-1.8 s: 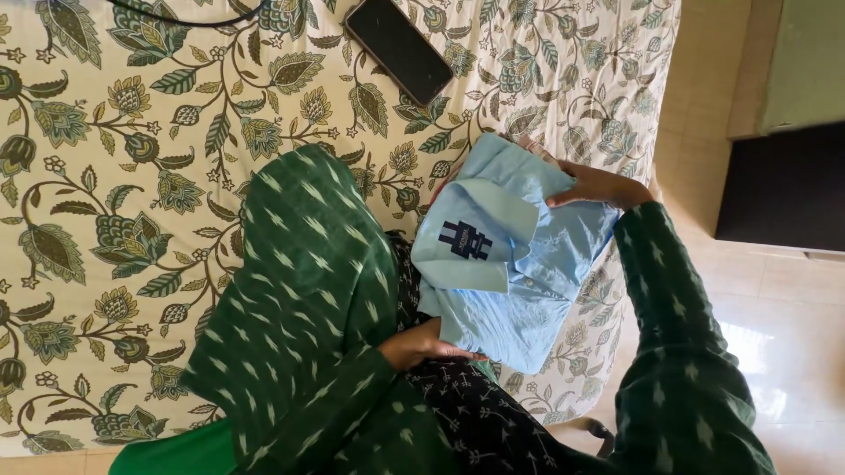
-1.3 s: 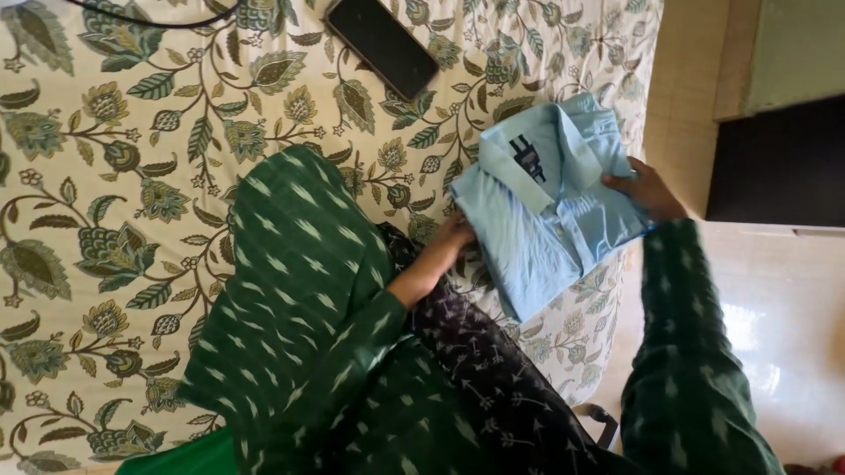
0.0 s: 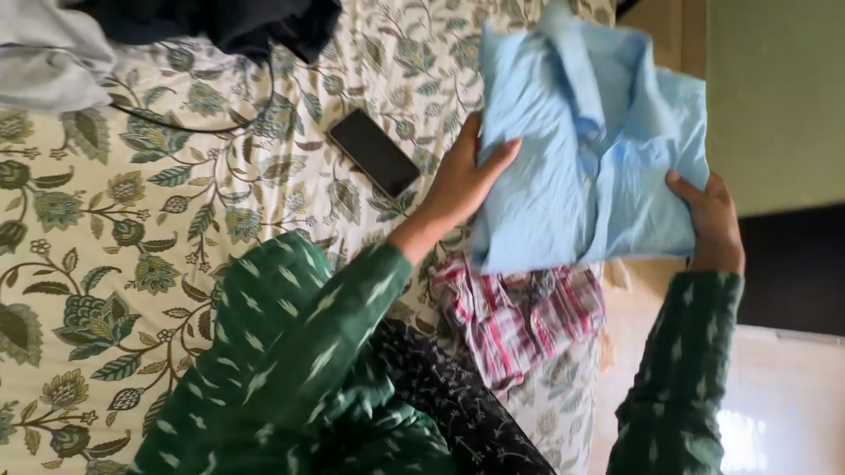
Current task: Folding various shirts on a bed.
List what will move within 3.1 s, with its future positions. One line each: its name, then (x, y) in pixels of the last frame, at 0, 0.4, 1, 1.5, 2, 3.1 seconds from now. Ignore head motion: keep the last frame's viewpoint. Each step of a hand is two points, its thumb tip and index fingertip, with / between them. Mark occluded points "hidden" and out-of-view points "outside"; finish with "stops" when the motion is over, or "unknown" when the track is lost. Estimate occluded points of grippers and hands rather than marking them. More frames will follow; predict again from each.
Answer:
light blue collared shirt: (591, 152) (525, 132) (473, 162) stops
left hand: (516, 143)/(502, 110) (403, 212)/(392, 194) (193, 377)/(189, 359) (127, 414)/(85, 418) (103, 399)/(59, 397) (142, 369)/(65, 378)
right hand: (663, 180)/(661, 168) (546, 149)/(577, 126) (445, 158)/(457, 129) (315, 92)/(322, 67) outside outside/(195, 473)

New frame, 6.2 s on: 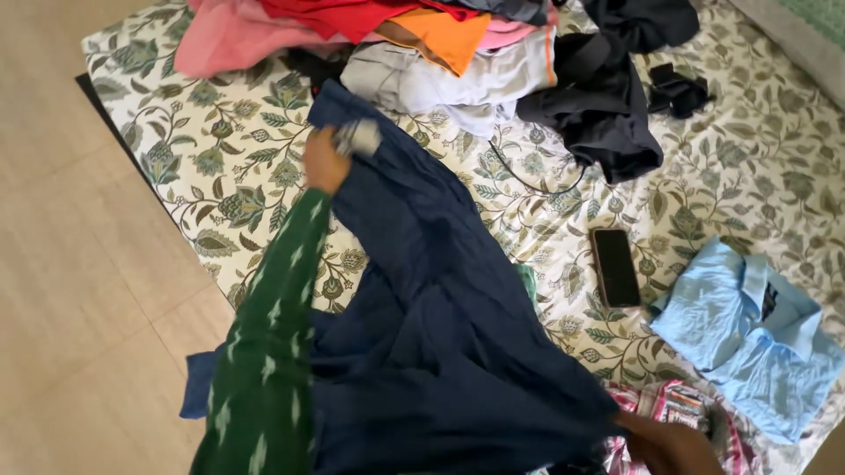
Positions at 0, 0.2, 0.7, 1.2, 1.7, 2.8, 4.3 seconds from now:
navy blue long-sleeved shirt: hidden (428, 336) (499, 304) (393, 83) (354, 180) (352, 206) (353, 205)
grey and black striped sock: (357, 137) (516, 59) (562, 68) stops
left hand: (351, 147)/(338, 128) (473, 172)/(463, 105) (407, 152)/(420, 136) (43, 122)/outside (343, 275)/(323, 230) (350, 349)/(329, 334) (229, 247)/(191, 240)

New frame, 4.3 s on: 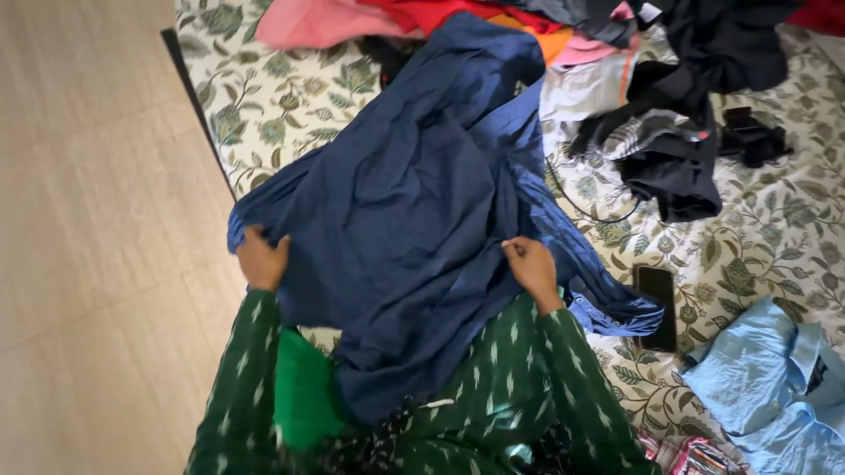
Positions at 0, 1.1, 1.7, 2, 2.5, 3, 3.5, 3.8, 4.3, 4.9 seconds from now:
navy blue long-sleeved shirt: (416, 218) (455, 237) (423, 217) (423, 222) (430, 222) (435, 239) (424, 246) (412, 246) (415, 253) (406, 261)
left hand: (291, 238)/(258, 225) (396, 337)/(371, 301) (304, 327)/(272, 305) (351, 252)/(331, 234) (344, 217)/(359, 182) (438, 291)/(441, 269) (448, 229)/(439, 214) (476, 240)/(469, 229) (470, 258)/(470, 254) (486, 266)/(480, 258)
right hand: (507, 242)/(510, 242) (559, 138)/(581, 131) (485, 97)/(479, 93) (475, 166)/(476, 159) (554, 138)/(546, 137) (561, 217)/(569, 201) (534, 232)/(539, 211) (499, 240)/(503, 229) (479, 238)/(483, 229) (481, 231)/(477, 228)

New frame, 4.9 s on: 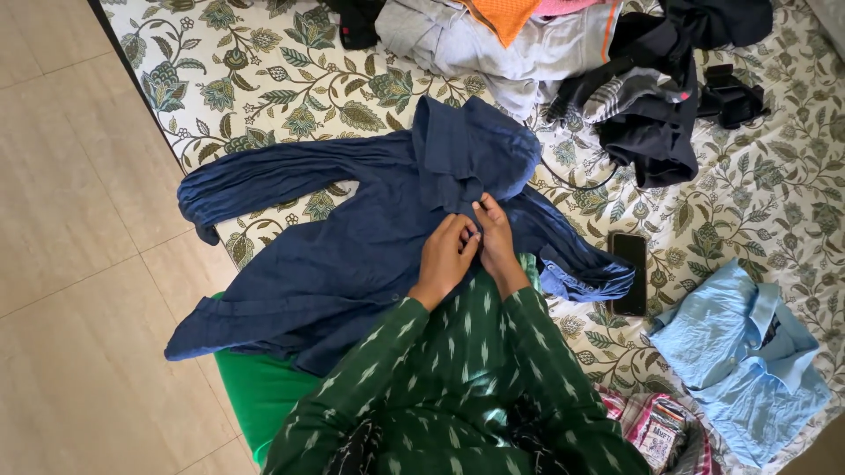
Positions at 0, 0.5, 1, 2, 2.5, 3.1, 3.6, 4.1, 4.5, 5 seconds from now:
navy blue long-sleeved shirt: (396, 231) (404, 232) (397, 221) (400, 215) (397, 214) (398, 210) (398, 212) (393, 210) stops
left hand: (478, 238)/(472, 230) (379, 136)/(380, 138) (450, 208)/(446, 209) (457, 200)/(455, 199) (455, 197)/(454, 196) (455, 191)/(454, 192) (458, 196)/(458, 195) (464, 188)/(457, 191) (453, 187)/(443, 195) (445, 190)/(436, 183)
right hand: (474, 202)/(470, 199) (483, 200)/(483, 201) (459, 208)/(465, 205) (468, 201)/(469, 197) (467, 199)/(466, 198) (474, 193)/(468, 193) (466, 198)/(469, 200) (464, 198)/(465, 194) (455, 201)/(456, 198) (454, 203)/(458, 201)

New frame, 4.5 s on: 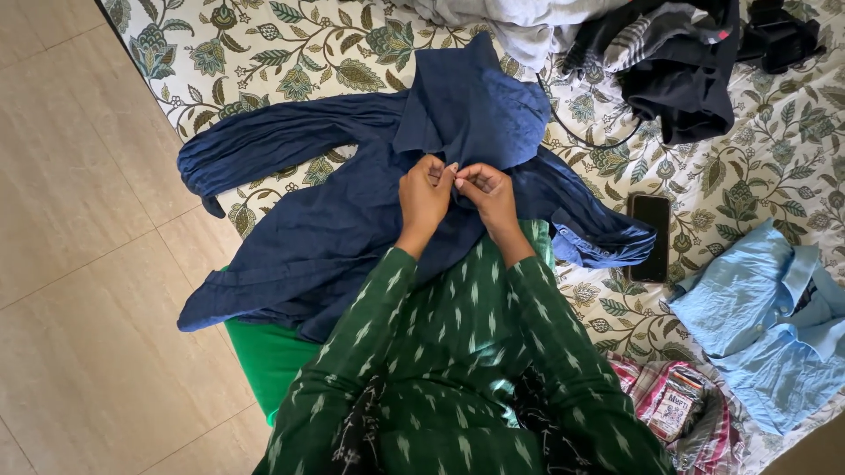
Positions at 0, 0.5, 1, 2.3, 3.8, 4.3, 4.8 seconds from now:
left hand: (455, 165)/(445, 174) (447, 169)/(437, 161) (455, 175)/(442, 161) (441, 141)/(435, 133) (449, 211)/(443, 202) (448, 206)/(441, 206) (448, 196)/(442, 200)
right hand: (458, 180)/(458, 177) (457, 183)/(461, 180) (462, 179)/(466, 177) (470, 175)/(475, 167) (462, 204)/(468, 200) (465, 199)/(468, 190) (457, 200)/(457, 193)

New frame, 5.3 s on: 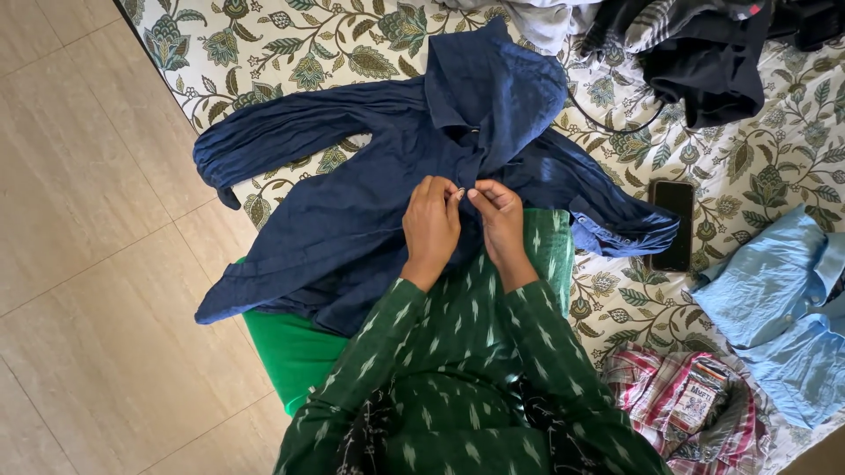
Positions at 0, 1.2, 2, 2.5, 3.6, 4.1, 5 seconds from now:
left hand: (456, 192)/(452, 194) (459, 193)/(456, 196) (452, 185)/(444, 187) (453, 186)/(446, 187) (438, 208)/(434, 189) (395, 237)/(396, 226) (384, 232)/(393, 213)
right hand: (470, 192)/(471, 185) (463, 198)/(467, 195) (458, 195)/(462, 193) (462, 195)/(467, 191) (461, 212)/(468, 199) (513, 213)/(526, 204) (458, 227)/(483, 215)

